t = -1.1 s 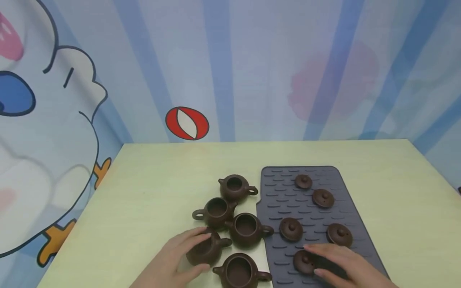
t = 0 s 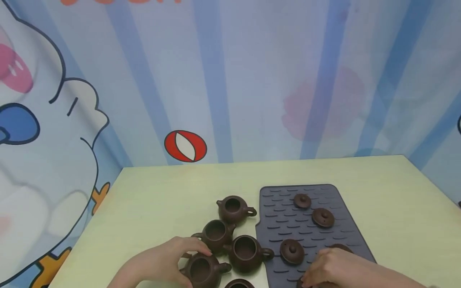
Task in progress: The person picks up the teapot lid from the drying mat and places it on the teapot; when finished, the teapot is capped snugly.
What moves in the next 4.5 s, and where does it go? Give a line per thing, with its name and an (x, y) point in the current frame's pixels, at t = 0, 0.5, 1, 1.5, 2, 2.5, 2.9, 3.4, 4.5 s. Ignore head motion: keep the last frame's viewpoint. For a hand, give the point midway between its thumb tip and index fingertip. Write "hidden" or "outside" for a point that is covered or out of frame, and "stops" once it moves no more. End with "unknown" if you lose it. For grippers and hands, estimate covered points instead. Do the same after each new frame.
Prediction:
brown clay teapot lid: (307, 284) (307, 285) (294, 277) (261, 267) (223, 266) (205, 263) (198, 263) (198, 265) (200, 260)
left hand: (205, 261) (205, 262) (203, 264) (204, 263) (205, 261) (204, 262) (204, 260) (202, 262) (213, 268)
right hand: (297, 278) (296, 278) (288, 268) (259, 259) (225, 257) (207, 255) (200, 255) (198, 259) (245, 250)

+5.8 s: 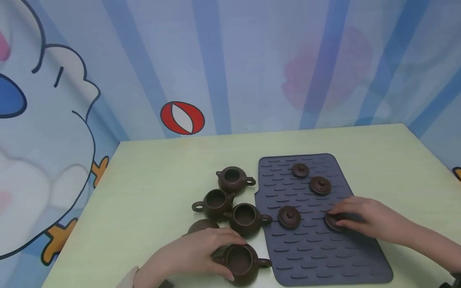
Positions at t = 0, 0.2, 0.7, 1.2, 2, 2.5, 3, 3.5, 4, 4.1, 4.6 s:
brown clay teapot lid: (336, 221) (336, 221) (336, 221) (336, 220) (303, 238) (272, 252) (245, 253) (240, 257) stops
left hand: (239, 252) (240, 252) (241, 252) (241, 251) (241, 252) (240, 252) (240, 253) (239, 253) (239, 253) (240, 253) (241, 237)
right hand: (324, 215) (326, 214) (329, 213) (328, 213) (297, 230) (269, 246) (244, 244) (238, 251) (241, 251) (243, 251) (263, 229)

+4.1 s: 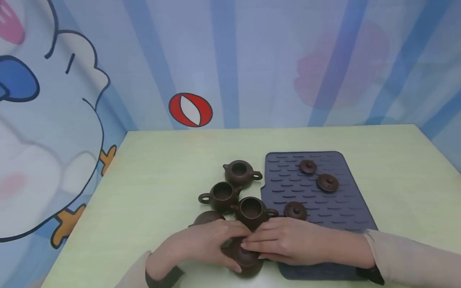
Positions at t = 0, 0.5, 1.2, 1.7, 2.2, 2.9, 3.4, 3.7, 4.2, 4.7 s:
brown clay teapot lid: (295, 212) (295, 213) (294, 213) (295, 213) (294, 213) (277, 204) (262, 208) (256, 209) (253, 209) (251, 210)
left hand: (246, 247) (247, 230) (255, 206) (250, 204) stops
right hand: (249, 244) (269, 223) (290, 207) (290, 208) (289, 206) (274, 199) (259, 203) (254, 204) (251, 204) (250, 204)

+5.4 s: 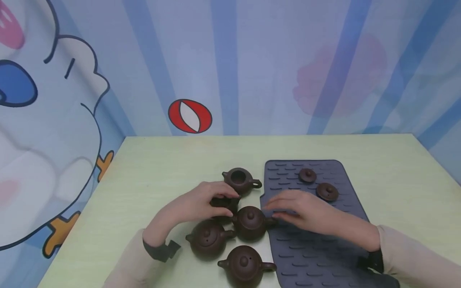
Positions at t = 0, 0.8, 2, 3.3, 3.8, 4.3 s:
brown clay teapot lid: (327, 192) (327, 192) (327, 192) (275, 188) (244, 195) (225, 198)
left hand: (235, 202) (221, 197) stops
right hand: (267, 208) (303, 189) (320, 187) (273, 185) (243, 191) (225, 192)

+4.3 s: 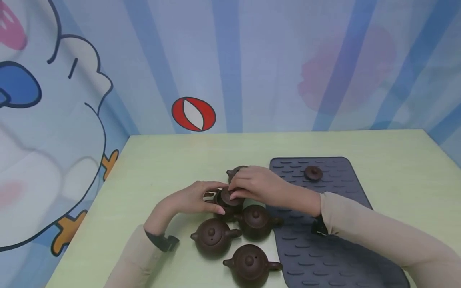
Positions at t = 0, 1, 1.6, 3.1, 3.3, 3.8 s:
left hand: (228, 195) (229, 196) (224, 172) (240, 174) stops
right hand: (230, 191) (228, 192) (263, 181) (306, 170) (306, 170) (299, 166)

